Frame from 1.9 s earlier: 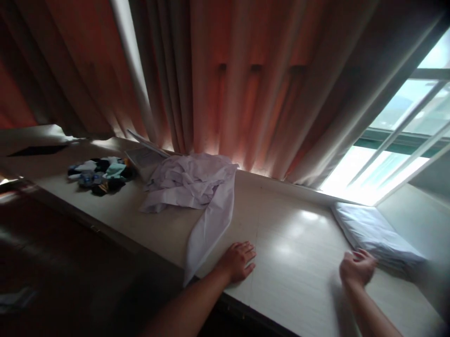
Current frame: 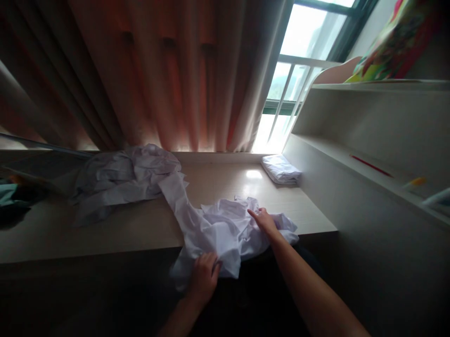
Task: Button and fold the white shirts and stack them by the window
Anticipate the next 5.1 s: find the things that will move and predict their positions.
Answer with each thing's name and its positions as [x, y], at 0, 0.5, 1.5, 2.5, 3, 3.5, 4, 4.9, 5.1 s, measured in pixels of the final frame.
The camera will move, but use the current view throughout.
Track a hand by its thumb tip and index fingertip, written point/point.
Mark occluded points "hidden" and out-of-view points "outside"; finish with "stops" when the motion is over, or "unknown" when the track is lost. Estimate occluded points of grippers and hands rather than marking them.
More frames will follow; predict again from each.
white button-up shirt: [226, 234] [229, 241] [222, 252] [215, 187] [219, 189] [224, 181] [215, 186] [224, 224] [226, 223]
left hand: [219, 261]/[220, 262] [206, 239]/[202, 239] [185, 245]/[177, 247] [121, 61]/[95, 59] [142, 97]/[138, 99] [144, 73]/[129, 77] unknown
right hand: [249, 212]/[255, 212] [251, 223]/[252, 223] [250, 216]/[249, 217] [309, 102]/[318, 83] [315, 101]/[327, 107] [321, 82]/[328, 93] [273, 99]/[274, 99] [182, 258]/[178, 245] [192, 249]/[186, 230]

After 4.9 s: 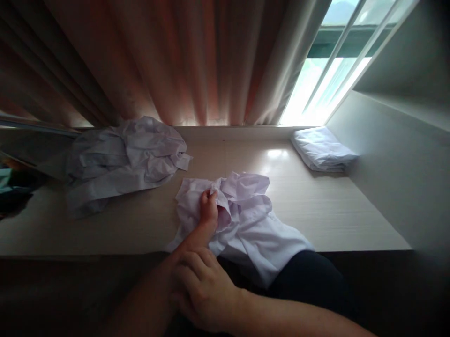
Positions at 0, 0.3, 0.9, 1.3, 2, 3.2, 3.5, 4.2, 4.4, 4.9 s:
white button-up shirt: [239, 223] [242, 222] [237, 223] [236, 223] [227, 233] [229, 236] [231, 236] [227, 236] stops
left hand: [217, 191]/[216, 192] [210, 191]/[209, 191] [202, 193]/[200, 193] [200, 193]/[198, 192] [209, 209]/[219, 192] [223, 210]/[219, 210] [219, 209]/[222, 205] [227, 211]/[226, 211] [222, 207]/[225, 210] [225, 207]/[227, 211]
right hand: [174, 303]/[169, 280] [189, 286]/[181, 258] outside outside/[158, 314] [227, 206]/[227, 188] [233, 209]/[232, 208] [229, 213]/[229, 212] [227, 212]/[223, 210] stops

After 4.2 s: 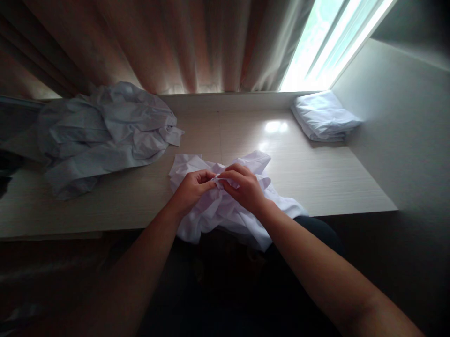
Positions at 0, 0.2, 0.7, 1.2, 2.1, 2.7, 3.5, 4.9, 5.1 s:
white button-up shirt: [222, 206] [222, 206] [223, 207] [223, 205] [224, 205] [225, 206] [226, 208] [228, 194] [226, 192]
left hand: [221, 181]/[220, 182] [216, 178]/[219, 181] [219, 177]/[222, 182] [220, 179]/[221, 187] [222, 181]/[223, 186] [222, 179]/[221, 184] [226, 182]/[226, 183] [224, 155]/[224, 160] [222, 154]/[222, 160]
right hand: [222, 182]/[218, 180] [222, 182]/[218, 179] [222, 181]/[218, 179] [227, 185]/[220, 181] [228, 184]/[223, 183] [225, 184]/[222, 182] [226, 181]/[225, 179] [228, 161]/[226, 158] [226, 160]/[224, 157]

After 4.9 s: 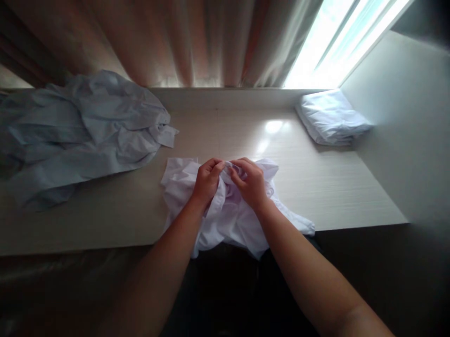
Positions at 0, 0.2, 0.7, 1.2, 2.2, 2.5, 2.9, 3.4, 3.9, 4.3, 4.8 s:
left hand: [224, 164]/[224, 169] [222, 162]/[221, 168] [223, 166]/[222, 171] [223, 167]/[222, 172] [225, 169]/[226, 174] [226, 172]/[226, 176] [227, 180]/[227, 185] [224, 186]/[225, 189] [224, 186]/[222, 189] stops
right hand: [230, 170]/[227, 167] [227, 169]/[224, 165] [228, 171]/[225, 169] [228, 173]/[226, 171] [229, 172]/[230, 171] [228, 173]/[231, 173] [228, 180]/[230, 180] [229, 179]/[234, 173] [232, 179]/[238, 171] [228, 179]/[234, 172] [228, 180]/[230, 177]

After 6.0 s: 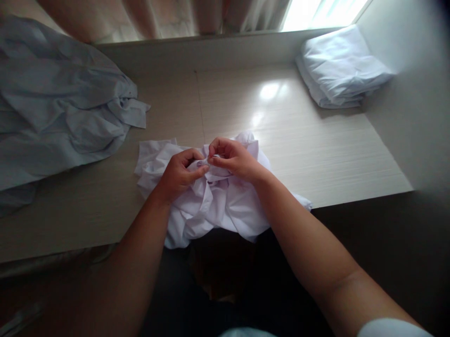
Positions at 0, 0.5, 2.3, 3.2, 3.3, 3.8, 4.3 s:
white button-up shirt: [214, 193] [213, 194] [211, 193] [201, 192] stops
right hand: [208, 162]/[213, 157] [210, 162]/[212, 154] [211, 155]/[216, 159] [199, 156]/[201, 154] [197, 159]/[199, 157] [197, 164]/[197, 160] [197, 162]/[203, 162]

